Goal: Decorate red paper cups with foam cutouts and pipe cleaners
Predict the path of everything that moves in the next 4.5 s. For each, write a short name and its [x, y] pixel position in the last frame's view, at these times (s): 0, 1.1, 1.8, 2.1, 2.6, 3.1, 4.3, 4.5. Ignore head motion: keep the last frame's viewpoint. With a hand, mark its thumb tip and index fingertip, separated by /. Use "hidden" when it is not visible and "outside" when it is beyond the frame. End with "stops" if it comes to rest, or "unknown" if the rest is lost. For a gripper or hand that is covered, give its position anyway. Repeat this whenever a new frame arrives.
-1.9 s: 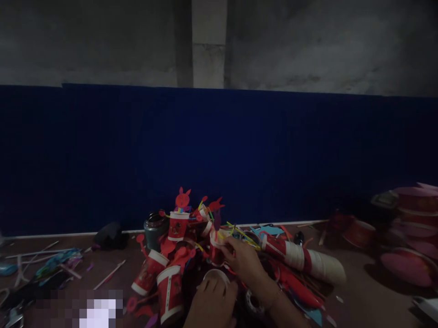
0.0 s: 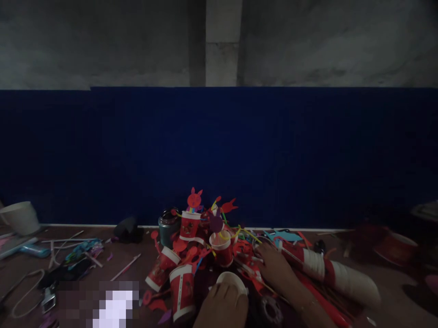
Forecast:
thin white tape roll: hidden [275, 276] [249, 270] [248, 270] [250, 267] [245, 271] [276, 283] [276, 283]
left hand: [244, 308]/[248, 301] [237, 320]/[247, 287] [235, 283]/[240, 254] [229, 280]/[233, 247] [230, 293]/[252, 268] [237, 283]/[243, 285] [227, 263]/[225, 247] [226, 261]/[227, 248]
right hand: [259, 259]/[253, 253] [283, 282]/[276, 280] [247, 278]/[236, 261] [246, 283]/[233, 251] [246, 278]/[232, 260] [249, 287]/[241, 295] [261, 242]/[260, 247] [251, 232]/[253, 227]

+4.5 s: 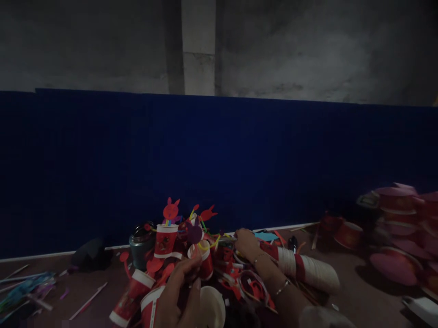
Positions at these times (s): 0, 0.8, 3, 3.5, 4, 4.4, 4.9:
yellow pipe cleaner: [221, 240] hidden [187, 263] [186, 263] [193, 267] [192, 265] [189, 263]
green pipe cleaner: hidden hidden [218, 236] [218, 237] [228, 227] [212, 260] [186, 276]
right hand: [231, 237]/[233, 232] [231, 271]/[230, 281] [220, 234]/[221, 229] [219, 236]/[219, 230] [236, 239]/[235, 241] [211, 276]/[211, 276] [197, 306]/[201, 313]

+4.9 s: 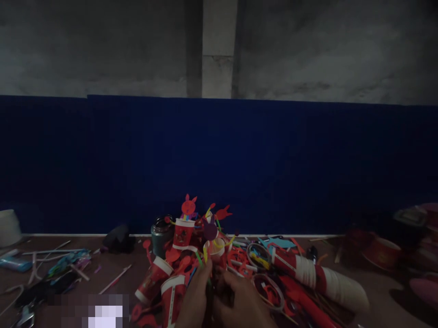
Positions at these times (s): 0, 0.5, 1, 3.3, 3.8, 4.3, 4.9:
yellow pipe cleaner: [205, 257] [222, 268] [227, 281] [213, 263] [225, 271] [202, 257] [219, 262]
green pipe cleaner: [203, 269] [218, 271] [225, 282] [217, 263] [258, 248] [209, 274] [219, 267]
left hand: [212, 260]/[212, 261] [228, 270]/[236, 278] [238, 292]/[241, 289] [227, 267]/[229, 263] [235, 280]/[238, 284] [210, 258]/[212, 265] [228, 271]/[227, 283]
right hand: [213, 298]/[217, 305] [222, 264]/[226, 283] [224, 274]/[229, 286] [231, 269]/[227, 260] [273, 251]/[268, 247] [208, 315]/[203, 321] [223, 271]/[213, 268]

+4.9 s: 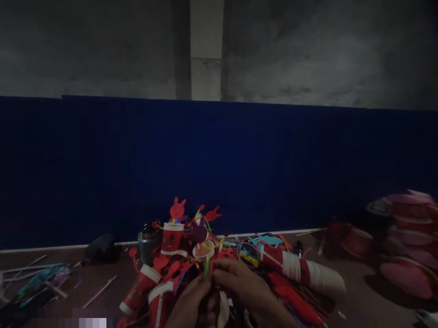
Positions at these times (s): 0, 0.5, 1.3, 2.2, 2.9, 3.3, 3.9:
yellow pipe cleaner: [207, 264] [210, 275] [223, 299] hidden [207, 277] [209, 277] hidden
green pipe cleaner: [207, 270] [212, 275] [225, 301] hidden [211, 282] [212, 281] hidden
left hand: [216, 273]/[216, 285] [220, 276]/[223, 287] outside/[240, 294] unknown
right hand: [210, 273]/[201, 271] [215, 266]/[209, 262] [221, 264]/[219, 273] [259, 296]/[255, 300] [228, 294]/[222, 296] [235, 290]/[224, 281] [233, 281]/[233, 287]

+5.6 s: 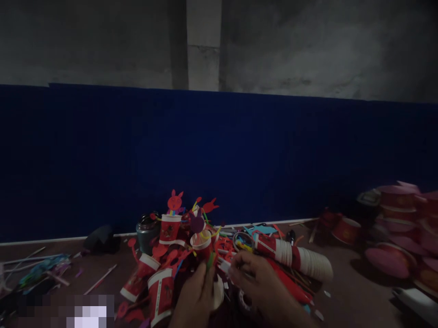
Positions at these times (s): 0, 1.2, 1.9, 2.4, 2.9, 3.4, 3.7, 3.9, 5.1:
small clear tape roll: [245, 302] [230, 258] [225, 272] [224, 276] [218, 267] [217, 277] [222, 270] [222, 267] [227, 275]
yellow pipe cleaner: [209, 260] [199, 256] [205, 264] [209, 265] [199, 255] [199, 261] [202, 269] [202, 265] [200, 262]
green pipe cleaner: [211, 261] [200, 256] [208, 268] [210, 272] [201, 255] [200, 262] [204, 275] [205, 273] [202, 267]
left hand: [213, 266]/[215, 262] [206, 253]/[205, 258] [222, 272]/[221, 261] [227, 277]/[224, 266] [210, 252]/[214, 269] [211, 259]/[210, 255] [219, 273]/[219, 267] [217, 271]/[218, 274] [217, 265]/[213, 264]
right hand: [229, 268]/[232, 275] [235, 258]/[228, 261] [234, 281]/[219, 288] [231, 276]/[219, 279] [221, 286]/[211, 270] [218, 286]/[220, 295] [218, 274]/[221, 287] [217, 276]/[218, 283] [221, 280]/[214, 267]

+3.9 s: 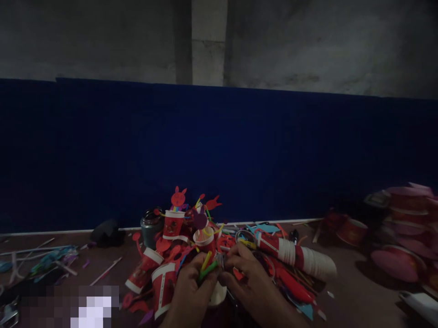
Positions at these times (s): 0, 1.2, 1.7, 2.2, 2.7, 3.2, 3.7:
small clear tape roll: [225, 264] [230, 272] hidden hidden hidden hidden hidden
yellow pipe cleaner: [206, 261] [204, 259] [213, 263] [222, 268] [217, 262] [221, 270] [221, 269]
green pipe cleaner: [209, 270] [206, 264] [215, 267] [223, 269] [219, 263] [222, 270] [223, 268]
left hand: [221, 268]/[222, 271] [221, 263]/[217, 261] unknown
right hand: [221, 273]/[222, 280] [225, 277]/[217, 264] [236, 260]/[228, 261] [232, 267]/[224, 274] [231, 268]/[225, 278] [231, 269]/[224, 276] [228, 268]/[226, 278]

